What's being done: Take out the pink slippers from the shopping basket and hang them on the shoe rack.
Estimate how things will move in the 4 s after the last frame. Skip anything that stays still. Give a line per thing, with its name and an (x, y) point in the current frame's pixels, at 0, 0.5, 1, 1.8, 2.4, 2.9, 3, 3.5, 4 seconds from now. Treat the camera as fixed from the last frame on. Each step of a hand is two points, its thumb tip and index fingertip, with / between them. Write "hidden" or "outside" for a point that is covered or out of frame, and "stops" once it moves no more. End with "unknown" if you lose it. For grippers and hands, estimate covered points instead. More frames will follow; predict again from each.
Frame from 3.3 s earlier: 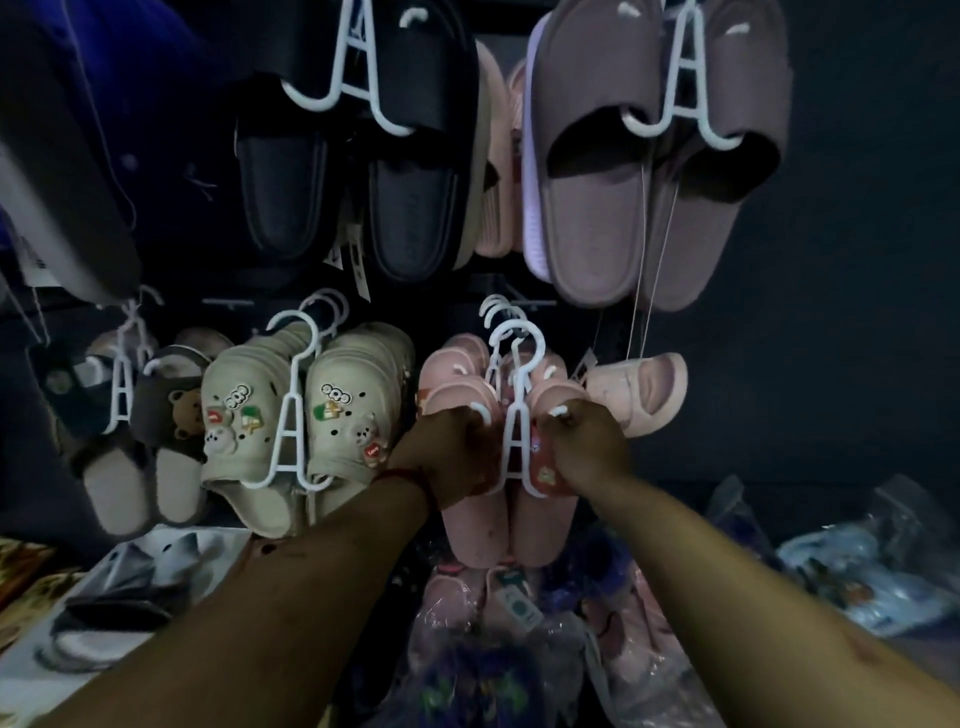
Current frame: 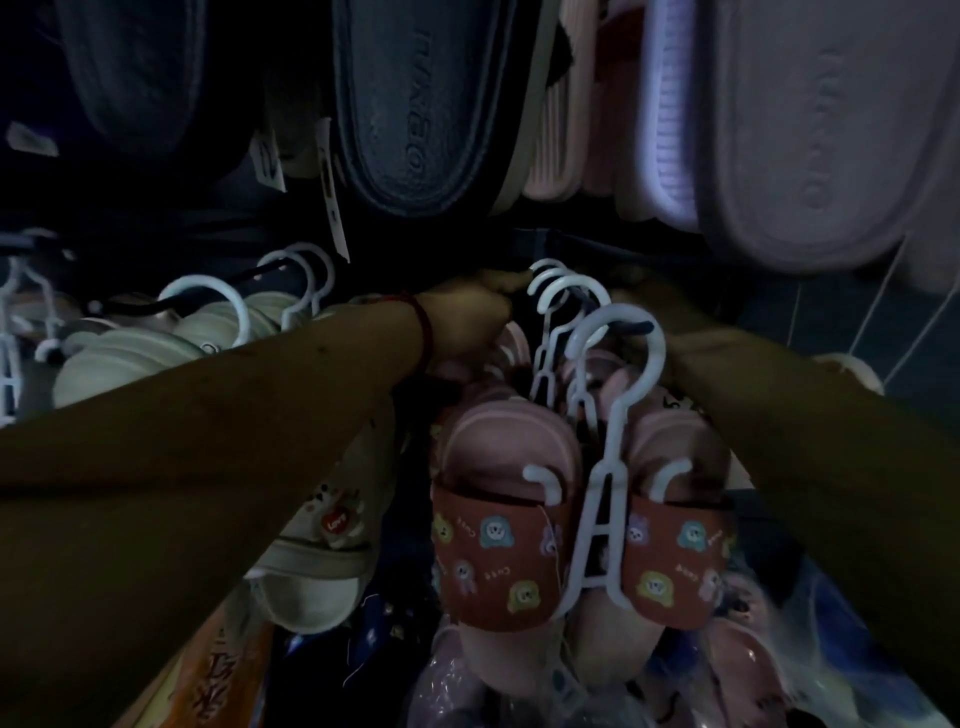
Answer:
pink slippers with red cartoon straps on a hanger: (582, 543) (582, 543) (582, 543) (582, 543) (582, 543) (582, 543) (582, 543) (586, 566) (583, 560)

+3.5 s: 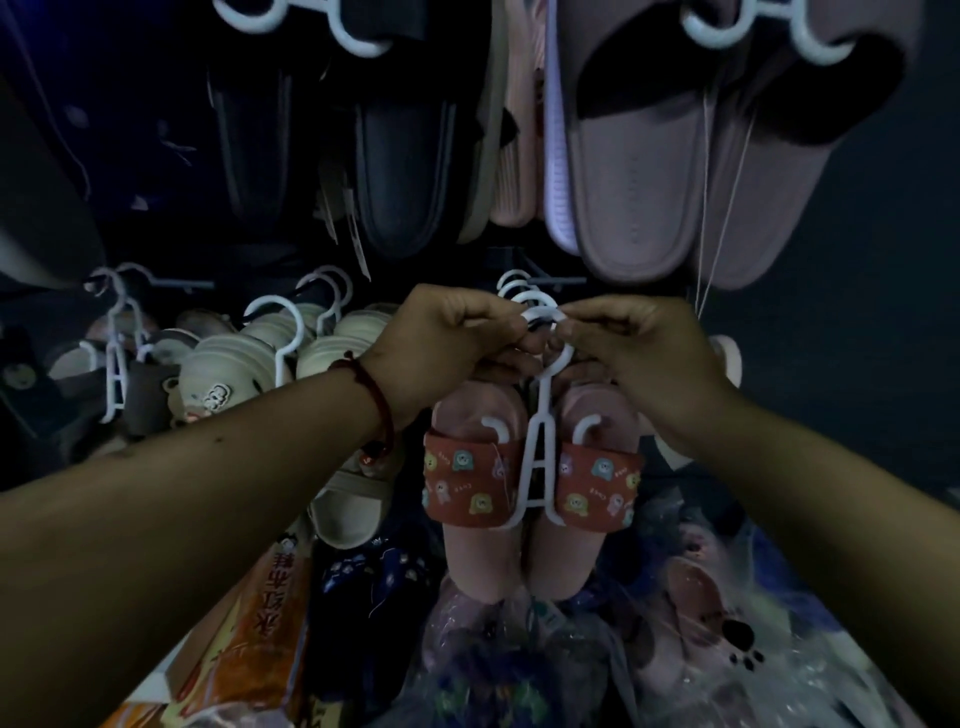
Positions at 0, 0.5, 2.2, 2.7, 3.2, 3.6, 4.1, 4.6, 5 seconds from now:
pink slippers with red cartoon straps on a hanger: (531, 477) (531, 475) (531, 475) (531, 475) (531, 475) (532, 482) (529, 477) (530, 474) (492, 483)
left hand: (509, 326)/(523, 333) (492, 330)/(520, 322) (507, 298)/(502, 309) (501, 318)/(503, 303) (484, 311)/(495, 317) (513, 336)/(517, 329) (506, 336)/(518, 332) (511, 342)/(512, 335) (262, 384)/(271, 370)

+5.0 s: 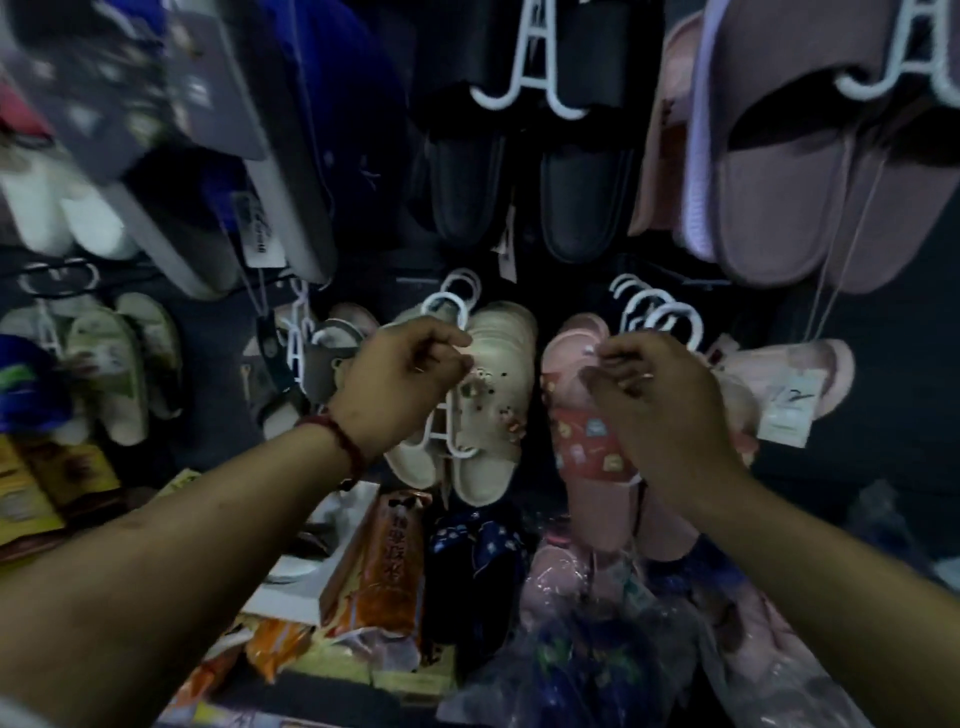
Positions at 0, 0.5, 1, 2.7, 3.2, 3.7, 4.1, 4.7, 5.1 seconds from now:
beige clogs with charms on a hanger: (458, 413) (442, 403) (436, 412) (454, 412) (454, 412) (454, 412) (454, 412) (440, 409) (437, 406)
left hand: (462, 359)/(468, 348) (384, 336)/(384, 324) (400, 342)/(405, 322) (444, 290)/(447, 293) (410, 334)/(417, 316) (407, 327)/(416, 309) (403, 307)/(402, 303) (407, 365)/(403, 324) (409, 360)/(405, 314)
right hand: (587, 374)/(596, 356) (471, 329)/(485, 310) (443, 344)/(455, 342) (464, 305)/(476, 300) (486, 329)/(491, 302) (483, 335)/(487, 312) (478, 316)/(489, 303) (454, 354)/(468, 343) (451, 343)/(464, 333)

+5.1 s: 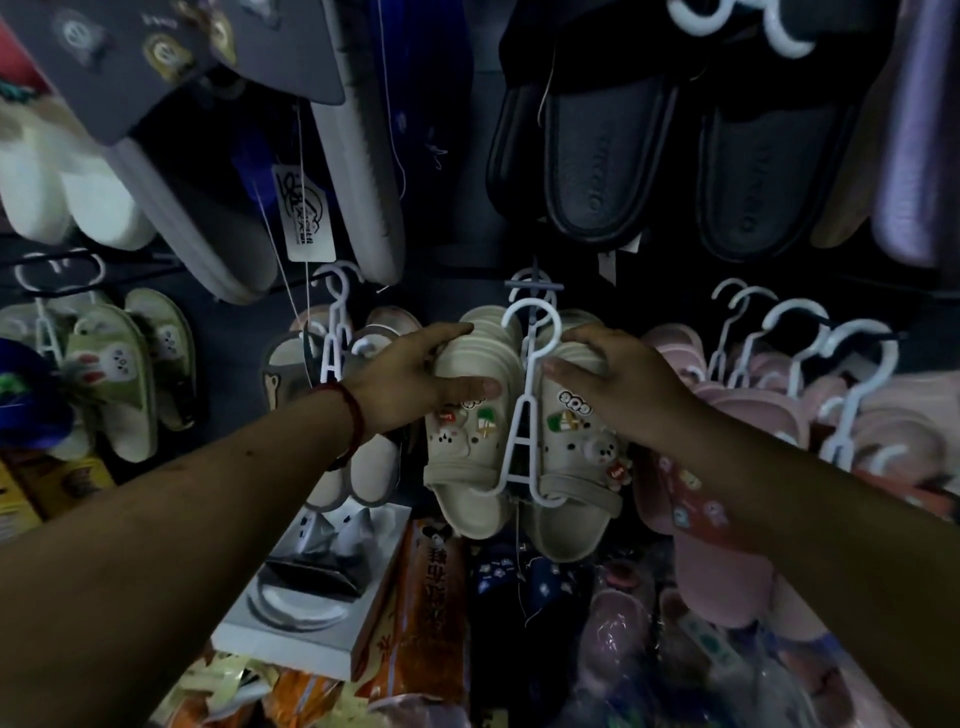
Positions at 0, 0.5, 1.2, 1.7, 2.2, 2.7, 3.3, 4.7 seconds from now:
black slippers on a hanger: (690, 98) (690, 98) (690, 98) (680, 82) (672, 121) (662, 109) (658, 119) (748, 25)
left hand: (490, 383)/(478, 323) (500, 357)/(492, 311) outside outside outside outside outside outside
right hand: (541, 362)/(550, 347) (544, 347)/(557, 314) outside outside outside outside outside outside

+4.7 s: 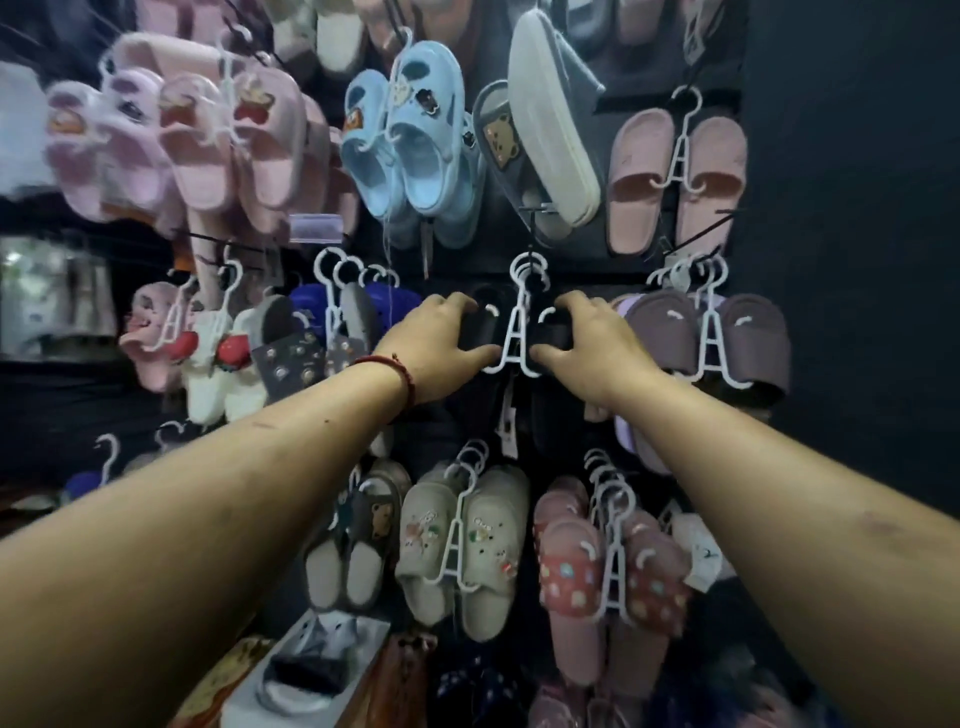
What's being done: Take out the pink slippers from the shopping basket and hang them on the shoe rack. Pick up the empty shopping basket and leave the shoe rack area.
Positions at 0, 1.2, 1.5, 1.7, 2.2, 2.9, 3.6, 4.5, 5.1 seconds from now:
right hand: (531, 348)/(558, 305) outside outside outside outside outside outside outside outside

